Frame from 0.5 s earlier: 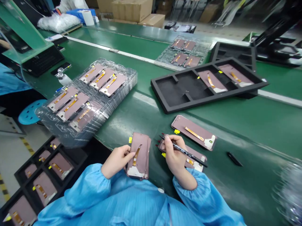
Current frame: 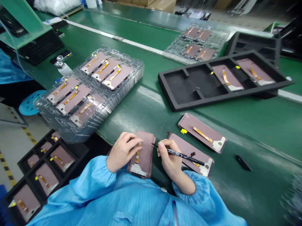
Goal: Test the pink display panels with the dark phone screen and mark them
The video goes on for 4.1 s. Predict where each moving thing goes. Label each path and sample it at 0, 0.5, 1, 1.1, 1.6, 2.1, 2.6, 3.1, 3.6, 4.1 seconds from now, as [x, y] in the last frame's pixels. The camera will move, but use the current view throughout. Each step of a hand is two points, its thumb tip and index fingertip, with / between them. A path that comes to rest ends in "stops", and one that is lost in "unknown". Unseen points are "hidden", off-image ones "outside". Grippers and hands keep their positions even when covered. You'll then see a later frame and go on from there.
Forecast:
black marker pen: [178, 154] [160, 149] [160, 149] [160, 149] [173, 156] [174, 159] [179, 167] [171, 175] [171, 172] [172, 168]
pink display panel: [142, 153] [141, 156] [142, 156] [142, 156] [142, 154] [143, 154] [137, 149] [44, 157] [76, 147] [63, 158]
left hand: [141, 147]/[143, 142] [140, 144]/[142, 140] [140, 144]/[142, 140] [140, 144]/[142, 140] [137, 147]/[137, 135] [137, 153]/[136, 145] [138, 151]/[138, 144] [41, 158]/[44, 152] [74, 143]/[72, 143] [30, 140]/[22, 136]
right hand: [160, 143]/[160, 149] [145, 143]/[146, 144] [145, 142]/[146, 145] [145, 142]/[146, 145] [154, 148]/[154, 153] [161, 154]/[160, 160] [166, 165]/[165, 172] [162, 173]/[164, 176] unknown

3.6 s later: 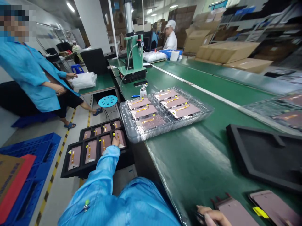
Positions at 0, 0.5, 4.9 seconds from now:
left hand: [122, 135]/[120, 135] [119, 118]/[117, 114] [190, 139]/[186, 138]

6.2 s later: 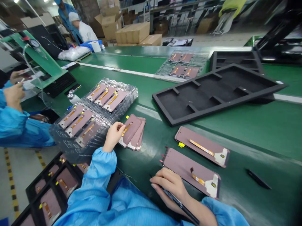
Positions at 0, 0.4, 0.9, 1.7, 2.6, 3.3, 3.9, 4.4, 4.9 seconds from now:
black marker pen: [178, 203] [198, 198] [180, 183] [164, 177] [172, 181] [182, 190] [186, 179] [168, 174] [164, 173]
pink display panel: [129, 131] [139, 165] [146, 178] [146, 179] [146, 179] [146, 179] hidden hidden hidden
pink display panel: [136, 134] [136, 134] [136, 134] [136, 134] [136, 134] [127, 134] [149, 179] stops
left hand: [127, 126]/[125, 128] [136, 163]/[135, 160] [140, 170]/[143, 167] [145, 168]/[146, 165] [137, 154]/[139, 152] [129, 130]/[127, 127] [147, 172]/[139, 177] [146, 167]/[147, 163] [146, 167]/[147, 163]
right hand: [155, 183]/[150, 181] [169, 177]/[164, 176] [159, 171]/[159, 175] [150, 166]/[150, 169] [155, 169]/[154, 171] [163, 177]/[161, 179] [162, 169]/[163, 175] [151, 164]/[153, 169] [150, 164]/[150, 167]

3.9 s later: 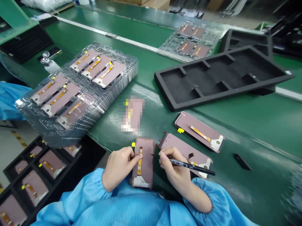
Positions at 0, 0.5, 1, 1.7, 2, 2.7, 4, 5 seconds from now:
black marker pen: [186, 165] [165, 159] [162, 159] [172, 165] [179, 170] [177, 172] [179, 166] [161, 156]
pink display panel: [133, 114] [133, 114] [133, 114] [133, 114] [133, 114] [132, 114] [143, 161] [142, 162]
left hand: [141, 157]/[132, 162] [141, 152]/[142, 148] [141, 152]/[142, 147] [141, 152]/[142, 149] [130, 130]/[128, 136] [133, 114]/[123, 111] [136, 154]/[130, 161] [140, 150]/[142, 145]
right hand: [161, 154]/[161, 161] [148, 149]/[149, 155] [146, 150]/[146, 152] [152, 153]/[152, 156] [158, 157]/[159, 160] [156, 157]/[157, 162] [158, 154]/[158, 159] [145, 147]/[145, 150]

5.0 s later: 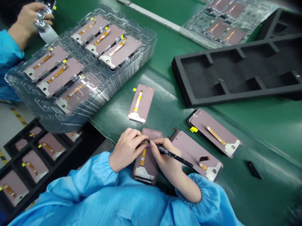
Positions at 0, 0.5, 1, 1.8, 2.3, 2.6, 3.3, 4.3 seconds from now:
black marker pen: [171, 154] [170, 154] [182, 173] [178, 169] [177, 172] [180, 172] [201, 165] [172, 157]
pink display panel: [141, 104] [141, 104] [142, 103] [131, 104] [113, 134] [107, 140] [148, 157] [148, 158]
left hand: [146, 144]/[148, 139] [146, 144]/[148, 139] [143, 105]/[138, 93] [137, 103]/[140, 87] [116, 131]/[100, 114] [113, 136]/[101, 120] [144, 155]/[133, 160] [147, 148]/[148, 143]
right hand: [153, 142]/[153, 145] [152, 142]/[152, 144] [161, 154]/[161, 157] [158, 153]/[158, 157] [158, 154]/[157, 158] [159, 155]/[159, 158] [175, 149]/[173, 154] [153, 146]/[153, 150]

